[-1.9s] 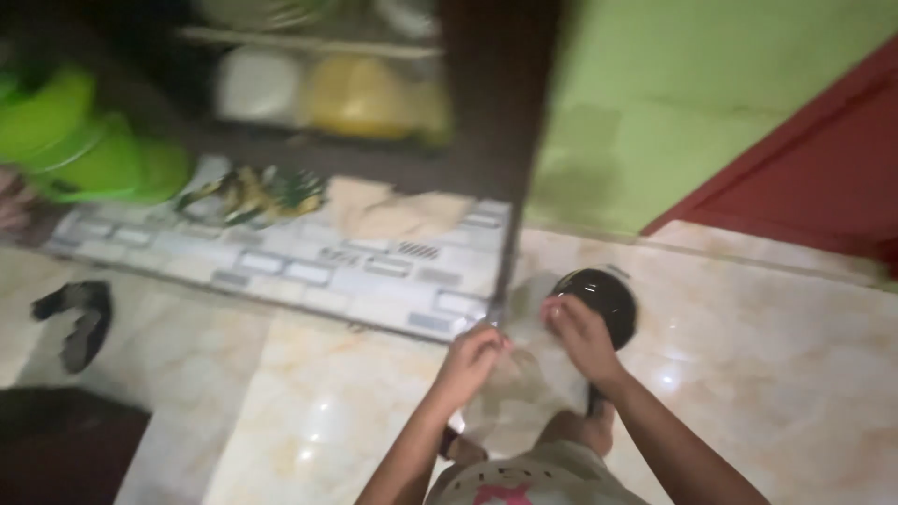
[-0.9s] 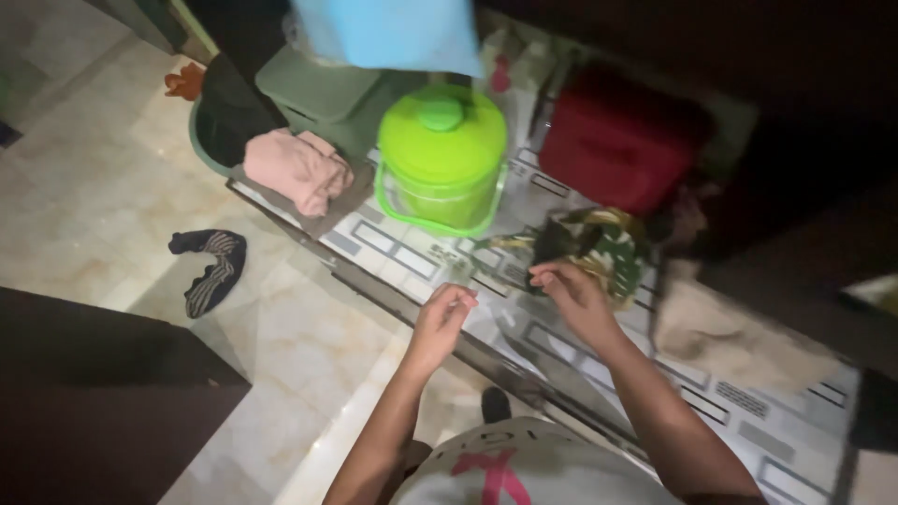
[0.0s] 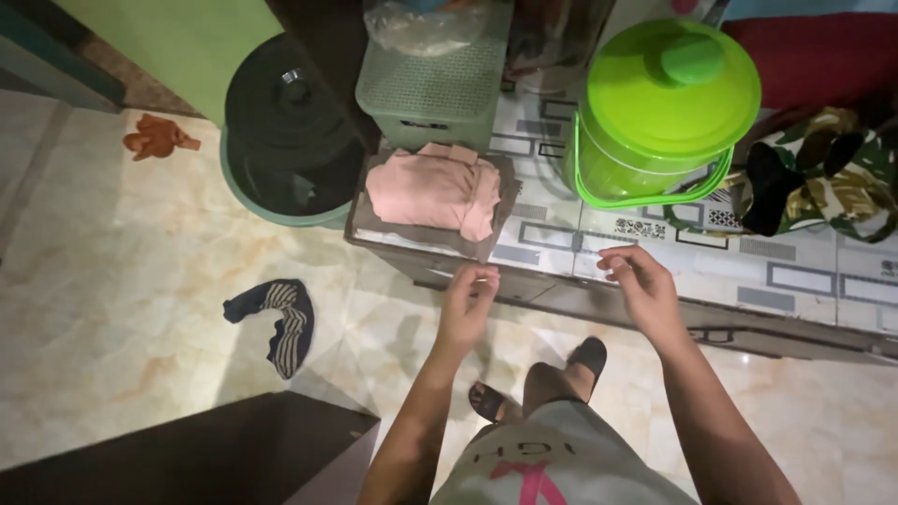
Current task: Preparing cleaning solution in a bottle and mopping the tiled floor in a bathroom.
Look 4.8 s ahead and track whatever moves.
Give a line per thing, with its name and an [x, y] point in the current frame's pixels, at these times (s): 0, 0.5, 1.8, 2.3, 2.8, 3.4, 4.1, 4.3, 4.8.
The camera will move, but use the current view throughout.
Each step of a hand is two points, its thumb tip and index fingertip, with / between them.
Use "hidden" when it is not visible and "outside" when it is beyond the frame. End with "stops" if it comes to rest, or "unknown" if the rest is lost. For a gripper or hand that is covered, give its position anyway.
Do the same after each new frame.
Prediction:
white plastic jug: hidden hidden hidden hidden hidden [847, 212] outside outside outside
white screw cap: hidden hidden hidden hidden hidden [895, 160] outside outside outside
left hand: [494, 282]/[493, 276] [530, 264]/[529, 259] [653, 171]/[658, 163] [636, 173]/[641, 168] [668, 177]/[666, 171] [793, 287]/[756, 195] outside outside outside
right hand: [615, 261]/[602, 257] [743, 152]/[778, 128] outside outside outside [891, 210]/outside outside outside outside

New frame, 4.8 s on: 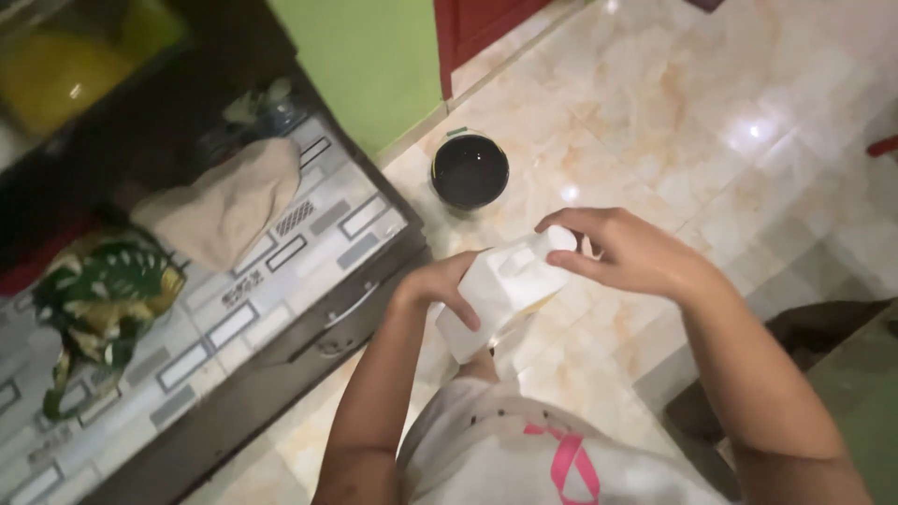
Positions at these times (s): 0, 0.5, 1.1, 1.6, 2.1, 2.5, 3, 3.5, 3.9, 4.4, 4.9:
white plastic jug: [502, 290] [513, 181] [516, 122] [498, 105] [496, 116] [497, 117] [492, 115] [490, 110] [490, 107] [490, 117] [487, 122]
white screw cap: [558, 240] [567, 85] [535, 5] [532, 34] [525, 51] [519, 64] [517, 64] hidden hidden hidden [545, 37]
translucent inner jug plug: hidden hidden [541, 85] [514, 69] hidden hidden hidden hidden hidden hidden [507, 100]
left hand: [474, 329]/[514, 272] [486, 207]/[526, 165] [503, 142]/[515, 105] [494, 132]/[486, 83] [492, 141]/[483, 96] [491, 139]/[488, 101] [489, 137]/[482, 97] [488, 136]/[477, 92] [491, 130]/[476, 90] [493, 137]/[476, 102] [486, 145]/[472, 108]
right hand: [552, 256]/[543, 230] [578, 89]/[552, 66] [557, 15]/[544, 8] [514, 47]/[517, 47] [516, 71]/[501, 73] [519, 73]/[504, 70] [515, 75]/[504, 69] [514, 54]/[508, 49] [518, 60]/[511, 51] [518, 67]/[509, 58] [532, 44]/[530, 40]

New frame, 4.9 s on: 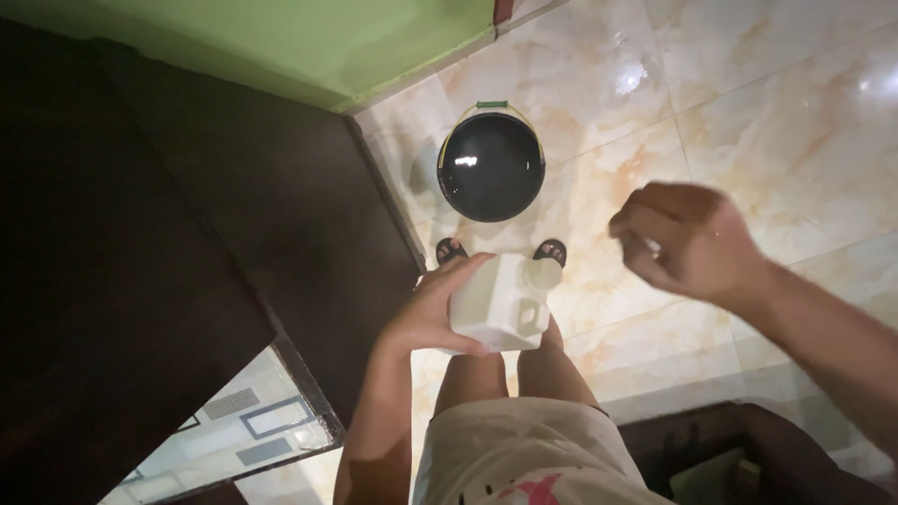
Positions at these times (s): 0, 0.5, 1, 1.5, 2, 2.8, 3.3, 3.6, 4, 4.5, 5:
white plastic jug: [501, 302] [512, 365] [418, 471] outside outside outside outside outside outside outside outside
translucent inner jug plug: [546, 274] [514, 330] [451, 443] outside outside outside outside outside outside outside outside
left hand: [482, 352]/[490, 256] [507, 421]/[480, 312] outside/[364, 415] outside outside outside outside outside outside/[217, 495] outside/[237, 495] outside
right hand: [623, 240]/[624, 236] [589, 373]/[584, 364] [482, 481]/[461, 482] outside outside outside outside outside outside outside outside

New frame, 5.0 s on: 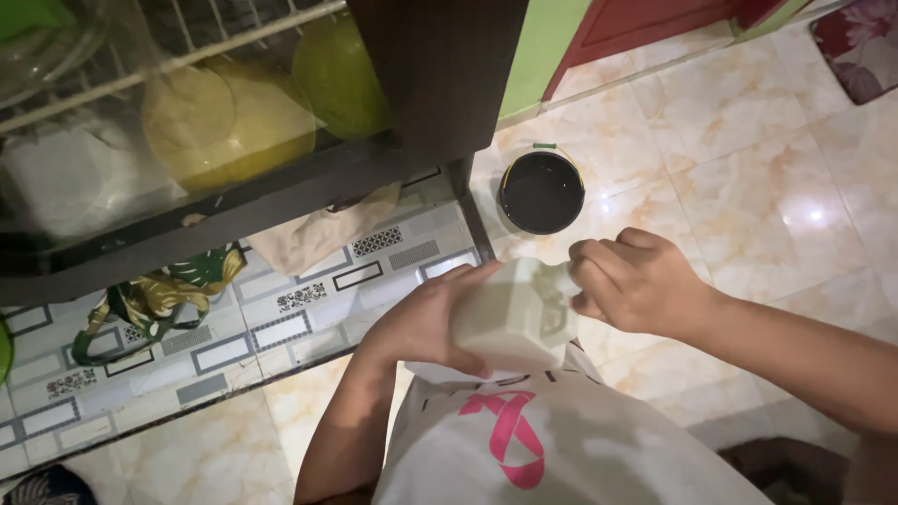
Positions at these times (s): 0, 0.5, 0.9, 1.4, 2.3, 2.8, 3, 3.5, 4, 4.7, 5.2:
white plastic jug: [507, 321] [502, 338] [503, 340] [504, 348] [511, 359] [511, 359] [514, 356] [526, 300] [596, 231] [567, 217] [561, 222]
white screw cap: hidden hidden hidden hidden hidden hidden [627, 347] [664, 279] [708, 206] [646, 211] [646, 214]
translucent inner jug plug: [571, 274] [577, 298] [581, 305] [584, 318] [589, 341] [594, 340] [612, 322] [665, 251] hidden hidden hidden
left hand: [482, 378]/[502, 263] [464, 382]/[527, 287] [462, 376]/[526, 288] [459, 379]/[529, 303] [468, 389]/[529, 313] [464, 390]/[530, 314] [466, 390]/[535, 312] [490, 335]/[533, 257] [595, 262]/[583, 199] [577, 232]/[553, 196] [572, 231]/[547, 202]
right hand: [581, 293]/[590, 272] [592, 319]/[591, 301] [587, 324]/[600, 313] [589, 333]/[599, 324] [607, 355]/[604, 340] [622, 328]/[614, 332] [626, 295]/[600, 319] [682, 234]/[668, 246] [715, 207]/[717, 192] [646, 218]/[651, 197] [646, 224]/[652, 202]

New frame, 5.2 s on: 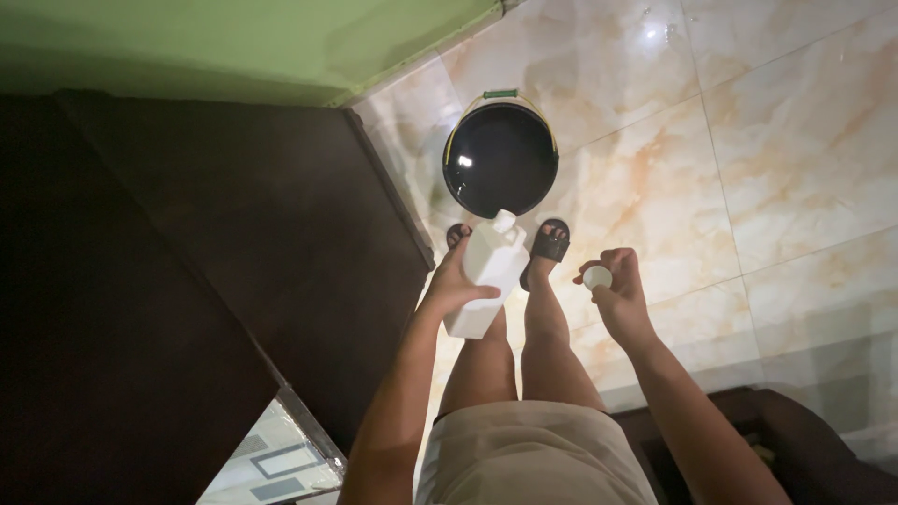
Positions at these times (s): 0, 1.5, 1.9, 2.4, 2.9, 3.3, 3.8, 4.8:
white plastic jug: [487, 275] [486, 287] [477, 294] [479, 299] [489, 280] [490, 288] [490, 288] [497, 288]
white screw cap: [598, 278] [586, 289] stops
left hand: [496, 295]/[473, 235] [495, 311]/[473, 250] [488, 312]/[465, 258] [492, 311]/[467, 262] [496, 311]/[466, 250] [494, 319]/[467, 255] [499, 316]/[470, 253] [505, 318]/[474, 250]
right hand: [596, 290]/[607, 261] [586, 307]/[599, 274] [584, 306]/[595, 272] [582, 306]/[593, 273] [581, 308]/[593, 276] [581, 306]/[595, 274] [580, 305]/[594, 275] [580, 299]/[597, 273]

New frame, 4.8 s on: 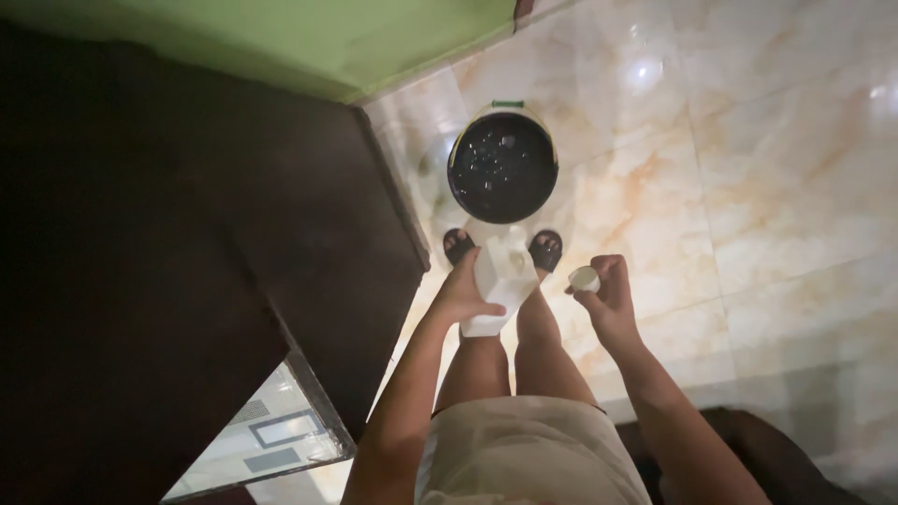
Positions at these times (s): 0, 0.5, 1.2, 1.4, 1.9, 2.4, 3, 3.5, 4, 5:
white plastic jug: [498, 282] [556, 316] [524, 497] outside outside outside outside outside outside outside
white screw cap: [584, 279] [580, 350] outside outside [269, 450] [221, 464] stops
translucent inner jug plug: hidden [610, 286] [414, 443] [363, 483] outside outside outside hidden hidden hidden
left hand: [504, 311]/[477, 245] [549, 372]/[523, 270] outside/[490, 431] outside outside outside outside outside outside outside
right hand: [578, 293]/[595, 268] [613, 302]/[653, 289] [558, 477]/[619, 467] outside [291, 379]/[304, 373] [289, 372]/[286, 358] outside outside outside outside

